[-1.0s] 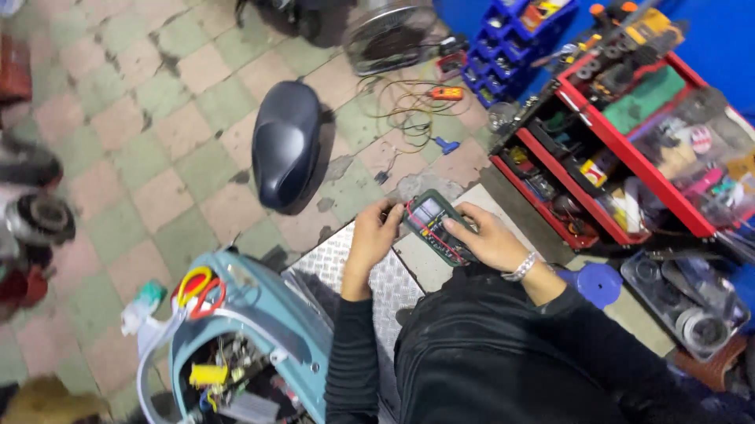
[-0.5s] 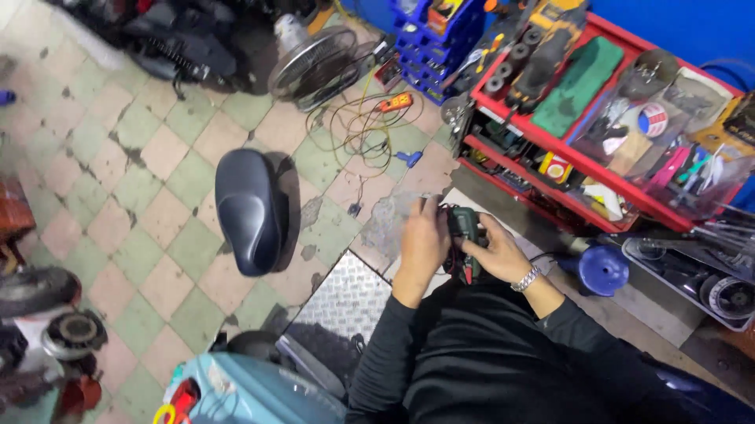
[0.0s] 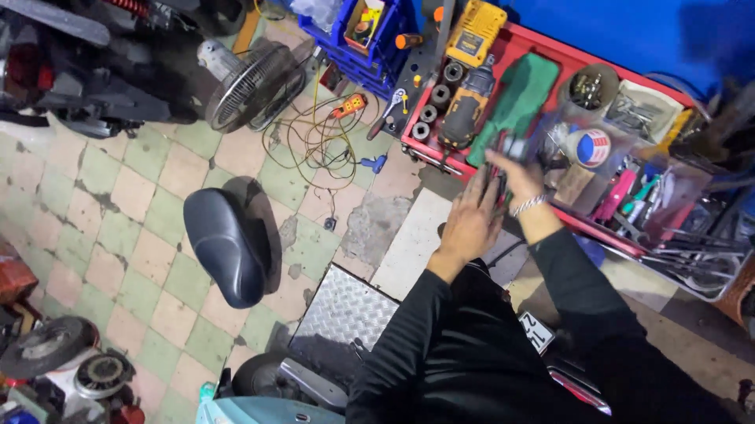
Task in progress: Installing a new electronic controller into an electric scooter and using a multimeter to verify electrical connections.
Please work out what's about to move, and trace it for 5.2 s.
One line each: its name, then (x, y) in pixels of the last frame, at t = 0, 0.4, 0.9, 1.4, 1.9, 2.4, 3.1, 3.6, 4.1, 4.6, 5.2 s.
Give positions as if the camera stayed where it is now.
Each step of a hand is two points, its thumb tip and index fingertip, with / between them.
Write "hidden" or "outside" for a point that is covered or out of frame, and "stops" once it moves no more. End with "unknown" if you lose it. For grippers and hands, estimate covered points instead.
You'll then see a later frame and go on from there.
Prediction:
dark green multimeter with leads: (507, 159) (518, 119) hidden hidden hidden hidden hidden hidden hidden hidden hidden
left hand: (499, 217)/(494, 174) (491, 230)/(483, 218) (395, 284)/(390, 269) outside outside outside outside outside outside outside outside
right hand: (477, 143)/(502, 147) (499, 123)/(529, 123) (448, 188)/(463, 165) outside outside outside outside outside outside outside outside

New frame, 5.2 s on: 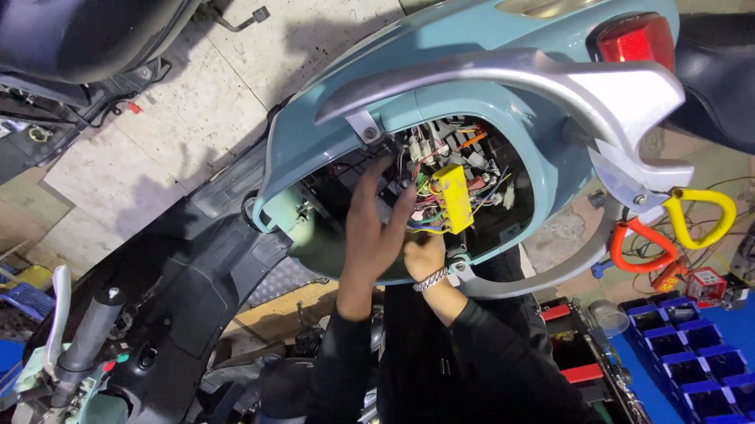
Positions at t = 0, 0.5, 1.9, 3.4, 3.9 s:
wire bundle with white connectors: (422, 148) (419, 148) (392, 152) (403, 148) (407, 139)
left hand: (413, 193)/(391, 160) (430, 170)/(416, 163) (388, 168)/(385, 157) (395, 170)/(364, 139) (401, 161)/(374, 137)
right hand: (398, 243)/(409, 209) (433, 211)/(446, 177) (449, 186)/(458, 146) (435, 200)/(427, 140) (439, 200)/(425, 134)

